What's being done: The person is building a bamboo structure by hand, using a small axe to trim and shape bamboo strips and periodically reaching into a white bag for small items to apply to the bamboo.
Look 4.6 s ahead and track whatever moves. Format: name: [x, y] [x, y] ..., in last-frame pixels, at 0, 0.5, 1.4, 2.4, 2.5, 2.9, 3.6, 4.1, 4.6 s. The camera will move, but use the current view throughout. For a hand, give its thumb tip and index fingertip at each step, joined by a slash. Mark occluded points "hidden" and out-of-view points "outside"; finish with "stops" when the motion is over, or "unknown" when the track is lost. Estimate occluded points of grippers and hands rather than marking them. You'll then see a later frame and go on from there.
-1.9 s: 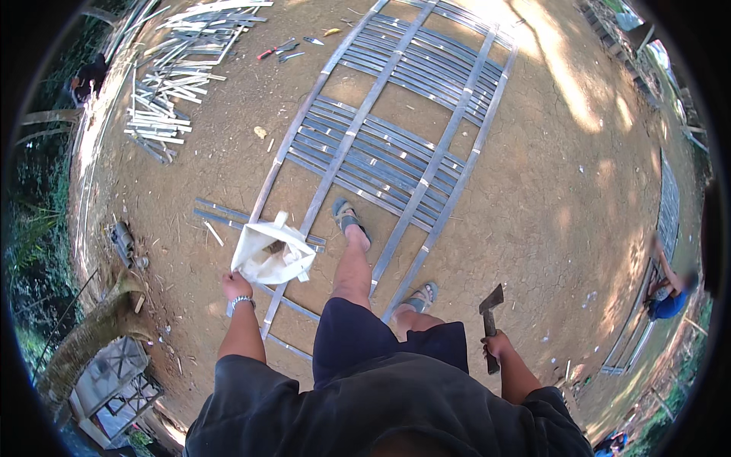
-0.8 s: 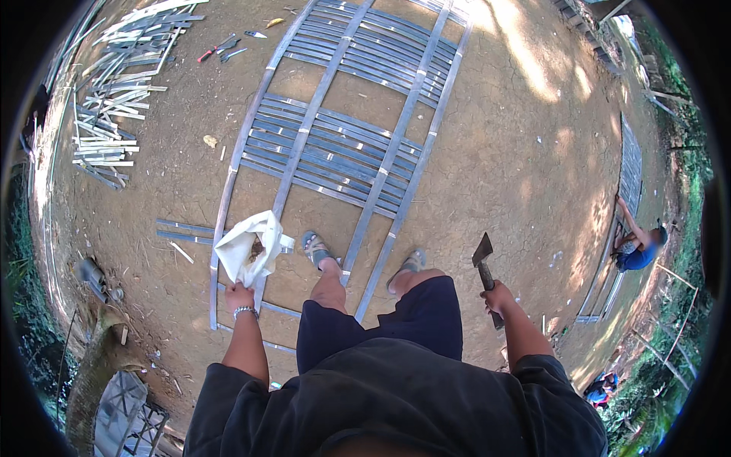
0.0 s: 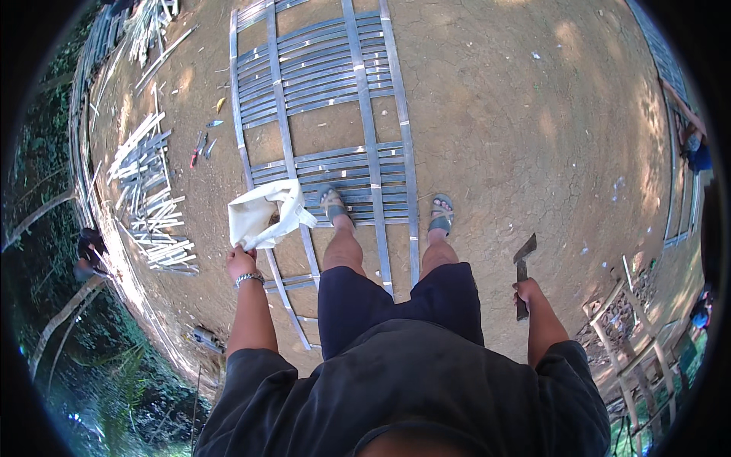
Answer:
white cloth bag: [268, 214] [274, 125] [313, 111] [261, 218] [257, 231] [253, 271] [336, 263] [446, 263] [476, 269]
small axe: [522, 272] [455, 320] [419, 304] [423, 316] [425, 312] [440, 301] [394, 244] [405, 302] [488, 284]
left hand: [235, 243]/[240, 245] [235, 143]/[239, 151] [263, 116]/[265, 123] [236, 242]/[240, 249] [234, 255]/[238, 262] [247, 282]/[250, 286] [317, 285]/[310, 276] [417, 290]/[422, 289] [485, 276]/[485, 279]
right hand: [511, 285]/[513, 288] [440, 332]/[444, 335] [405, 313]/[409, 315] [410, 327]/[416, 331] [413, 323]/[419, 327] [427, 317]/[441, 316] [412, 271]/[409, 246] [441, 318]/[421, 296] [457, 135]/[447, 123]

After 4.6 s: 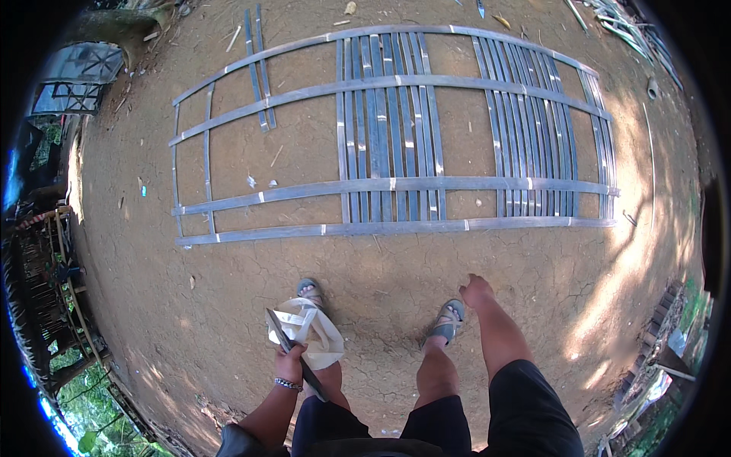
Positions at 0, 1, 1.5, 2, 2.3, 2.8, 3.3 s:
white cloth bag: [308, 331] [382, 351] [408, 346] [380, 327] [384, 316] [377, 323] [373, 312]
small axe: [294, 352] [364, 368] [370, 370] [358, 352] [349, 337] [348, 343] [342, 331]
slatted bamboo frame: [393, 128] [389, 142] [389, 130] [387, 137] [392, 148] stops
left hand: [303, 346]/[298, 346] [377, 367]/[372, 365] [382, 367]/[377, 365] [372, 349]/[365, 348] [364, 334]/[358, 333] [361, 342]/[354, 338] [356, 331]/[350, 328]
right hand: [457, 286]/[466, 273] [456, 229]/[461, 214] [457, 232]/[463, 217] [454, 241]/[461, 227] [460, 247]/[467, 232] [459, 249]/[465, 231] [465, 247]/[470, 235]

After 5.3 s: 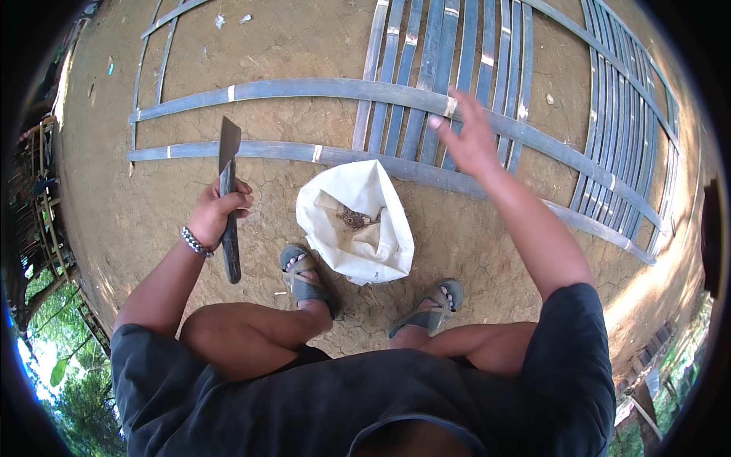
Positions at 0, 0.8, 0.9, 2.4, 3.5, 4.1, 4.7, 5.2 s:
white cloth bag: [355, 223] [514, 264] [520, 258] [492, 225] [510, 257] [510, 263] [513, 254] [513, 254]
small axe: [228, 192] [342, 208] [348, 205] [352, 214] stops
left hand: [247, 199]/[246, 195] [323, 215]/[323, 199] [334, 219]/[332, 201] [480, 177]/[486, 190] [505, 213]/[499, 219] [504, 230]/[498, 231] [471, 299]/[480, 287] [367, 247]/[367, 242]
right hand: [430, 125]/[454, 93] [548, 288]/[563, 275] [545, 283]/[564, 275] [477, 262]/[490, 240] [510, 262]/[506, 249] [501, 245]/[504, 236] [483, 290]/[488, 281] [427, 289]/[437, 265]

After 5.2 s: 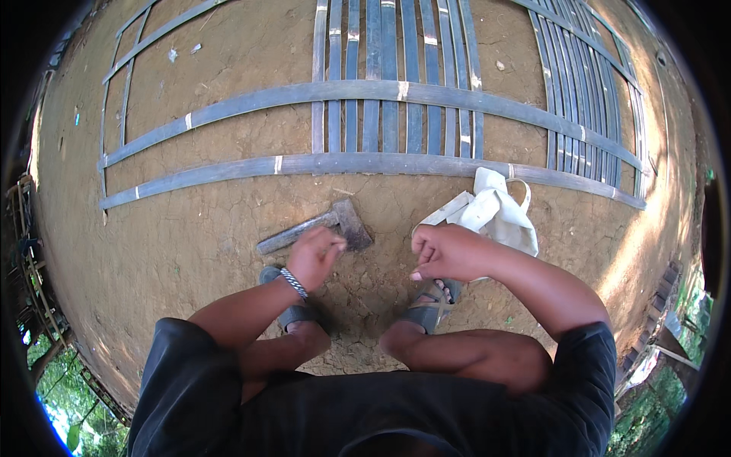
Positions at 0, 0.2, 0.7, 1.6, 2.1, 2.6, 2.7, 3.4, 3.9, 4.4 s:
small axe: [316, 227] [318, 226] [337, 228] [437, 214] [440, 212] [458, 192] [458, 191] [468, 145] [467, 142] [472, 140]
left hand: [344, 252]/[343, 246] [312, 247]/[311, 243] [337, 263]/[337, 259] [414, 133]/[412, 128] [457, 102]/[460, 99] stops
right hand: [416, 278]/[422, 252] [384, 259]/[392, 240] [371, 303]/[375, 277] [420, 270]/[421, 241] [414, 264]/[414, 255] [416, 224]/[425, 210] [418, 220]/[428, 207] [445, 177]/[467, 164] [450, 170]/[473, 157] [455, 173]/[477, 155]

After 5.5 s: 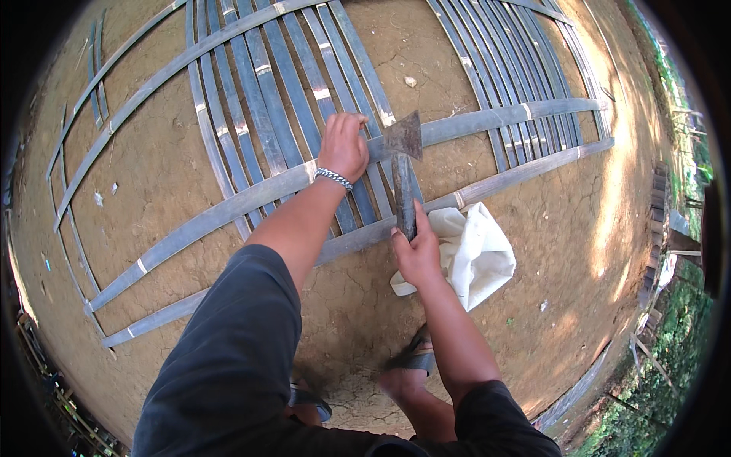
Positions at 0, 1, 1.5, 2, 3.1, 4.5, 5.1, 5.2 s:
small axe: [403, 181] [411, 199] [547, 329] [465, 363] [471, 372] [482, 367] [501, 342] [509, 331]
left hand: [351, 137]/[361, 122] [351, 134]/[363, 118] [343, 148]/[342, 133] [459, 260]/[460, 258] [433, 246]/[430, 243] [361, 191]/[360, 184] [358, 147]/[358, 143] [360, 149]/[360, 145]
right hand: [397, 230]/[414, 197] [397, 249]/[415, 213] [525, 372]/[533, 349] [445, 374]/[447, 372] [453, 386]/[456, 382] [464, 386]/[469, 383] [487, 371]/[492, 364] [493, 362]/[499, 351]

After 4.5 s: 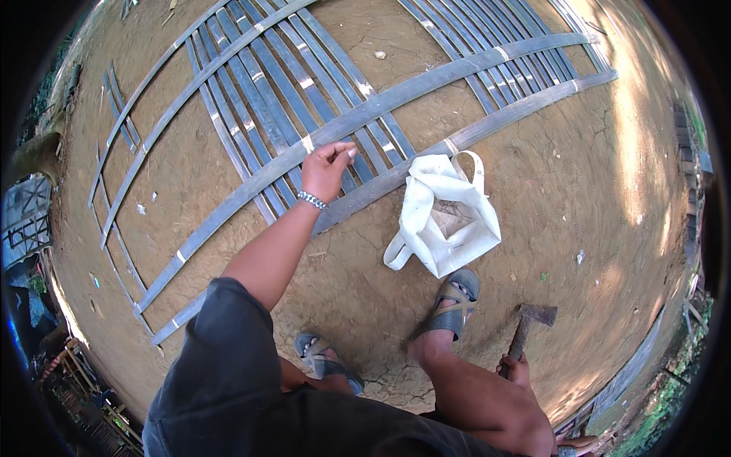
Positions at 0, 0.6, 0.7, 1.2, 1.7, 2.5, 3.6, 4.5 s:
small axe: [522, 334] [534, 297] [538, 281] [408, 154] [382, 146] [382, 138] [384, 133] [385, 140]
left hand: [354, 153]/[354, 149] [348, 120]/[348, 116] [350, 121]/[350, 118] [355, 120]/[354, 119] [354, 122]/[352, 121] [357, 121]/[355, 122] [326, 121]/[330, 102] [326, 122]/[331, 102]
right hand: [504, 356]/[510, 353] [521, 331]/[526, 323] [524, 318]/[531, 306] [408, 205]/[424, 176] [383, 188]/[395, 146] [389, 180]/[396, 138] [397, 180]/[402, 139] [388, 182]/[396, 143]

